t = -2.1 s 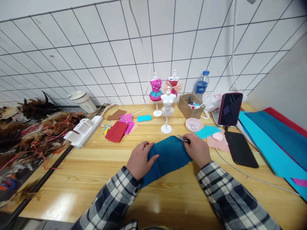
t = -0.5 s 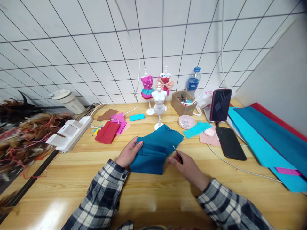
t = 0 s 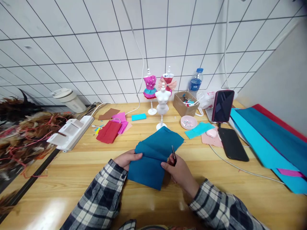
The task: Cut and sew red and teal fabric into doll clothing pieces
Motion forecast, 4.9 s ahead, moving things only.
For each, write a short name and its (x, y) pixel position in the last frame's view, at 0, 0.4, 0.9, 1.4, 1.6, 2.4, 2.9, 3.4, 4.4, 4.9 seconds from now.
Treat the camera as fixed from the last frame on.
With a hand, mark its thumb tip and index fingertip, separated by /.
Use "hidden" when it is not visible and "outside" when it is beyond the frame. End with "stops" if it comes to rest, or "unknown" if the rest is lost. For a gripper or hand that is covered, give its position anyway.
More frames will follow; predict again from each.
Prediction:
small black thread snips: (174, 155) (171, 155) (170, 163) (169, 163) (167, 164) (164, 164) (164, 165) (167, 167) (163, 167) (164, 166)
left hand: (142, 155)/(152, 153) (142, 157)/(147, 147) (144, 159)/(148, 147) (143, 160)/(148, 147) (144, 160)/(149, 147) (144, 161)/(150, 147) (145, 162)/(150, 148) (145, 162)/(149, 147) (147, 164)/(152, 147) (149, 164)/(153, 149)
right hand: (162, 162)/(172, 163) (174, 153)/(173, 162) (169, 154)/(173, 170) (169, 155)/(174, 171) (168, 157)/(172, 172) (166, 158)/(169, 171) (166, 159)/(170, 171) (168, 159)/(172, 172) (165, 160)/(168, 173) (166, 160)/(168, 172)

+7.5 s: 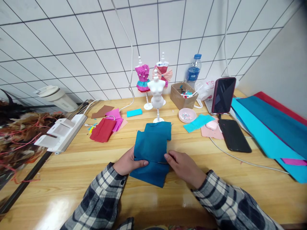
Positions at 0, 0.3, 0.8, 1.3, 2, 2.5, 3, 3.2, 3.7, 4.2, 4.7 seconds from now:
left hand: (148, 163)/(149, 146) (150, 163)/(150, 146) (150, 163)/(149, 146) (151, 162)/(149, 142) (150, 159)/(144, 137) (150, 158)/(145, 137) (150, 160)/(145, 137) (151, 161)/(144, 136) (150, 161)/(145, 138) stops

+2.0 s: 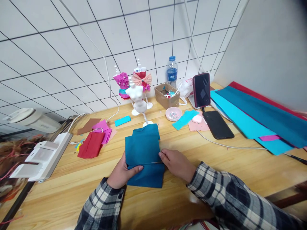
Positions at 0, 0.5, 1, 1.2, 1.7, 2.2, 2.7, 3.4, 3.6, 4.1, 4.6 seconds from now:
left hand: (143, 165)/(135, 144) (143, 164)/(136, 143) (143, 166)/(136, 143) (144, 167)/(135, 143) (144, 167)/(136, 144) (145, 167)/(137, 144) (146, 168)/(137, 144) (148, 168)/(137, 142) (147, 166)/(129, 139) (146, 164)/(146, 157) (145, 162)/(140, 148)

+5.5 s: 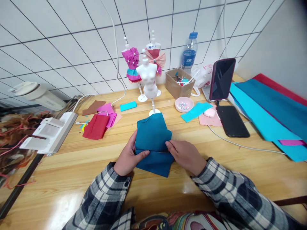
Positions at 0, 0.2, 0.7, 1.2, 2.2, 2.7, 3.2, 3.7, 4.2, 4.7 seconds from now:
dark teal fabric piece: (153, 144) (153, 143) (153, 145) (148, 148) (152, 159) (157, 158) (155, 159) stops
small black thread snips: (166, 151) (165, 150) (166, 150) (172, 149) (172, 128) (174, 130) (169, 141) (169, 143) (170, 144) (166, 147)
left hand: (150, 150)/(139, 127) (149, 151)/(137, 126) (147, 146)/(149, 133) (137, 143)/(143, 137) (147, 153)/(149, 135) (154, 156)/(158, 141) (150, 150)/(152, 138) (152, 154)/(153, 140) (153, 154)/(152, 138) (156, 157)/(155, 139)
right hand: (167, 143)/(171, 152) (168, 142)/(172, 151) (170, 141)/(174, 149) (173, 139)/(174, 150) (175, 124)/(173, 134) (163, 135)/(166, 133) (170, 134)/(176, 143) (168, 136)/(175, 141) (170, 132)/(175, 134) (166, 136)/(171, 139)

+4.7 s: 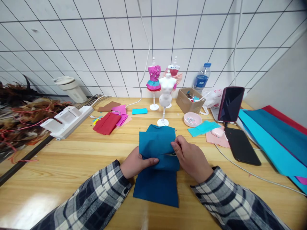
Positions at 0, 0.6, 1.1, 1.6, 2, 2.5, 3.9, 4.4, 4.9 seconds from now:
small black thread snips: (171, 154) (170, 155) (169, 155) (167, 154) (167, 154) (166, 154) (166, 153) (165, 158) (164, 158)
left hand: (160, 161)/(161, 143) (160, 158)/(160, 144) (161, 159)/(159, 145) (161, 158)/(159, 144) (160, 158)/(158, 145) (160, 158)/(158, 144) (157, 155)/(155, 141) (160, 159)/(158, 143) (161, 160)/(158, 144)
right hand: (172, 143)/(176, 147) (170, 145)/(176, 151) (170, 146)/(174, 154) (169, 147)/(173, 155) (170, 146)/(173, 154) (169, 146)/(173, 153) (170, 145)/(173, 151) (167, 148)/(170, 155) (166, 148)/(169, 155)

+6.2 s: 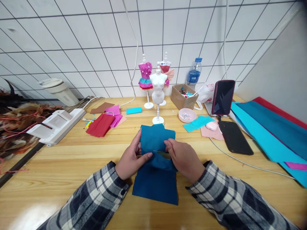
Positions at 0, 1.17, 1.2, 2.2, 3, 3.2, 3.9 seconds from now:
left hand: (153, 152)/(143, 128) (154, 155)/(146, 129) (154, 155)/(146, 129) (156, 156)/(146, 129) stops

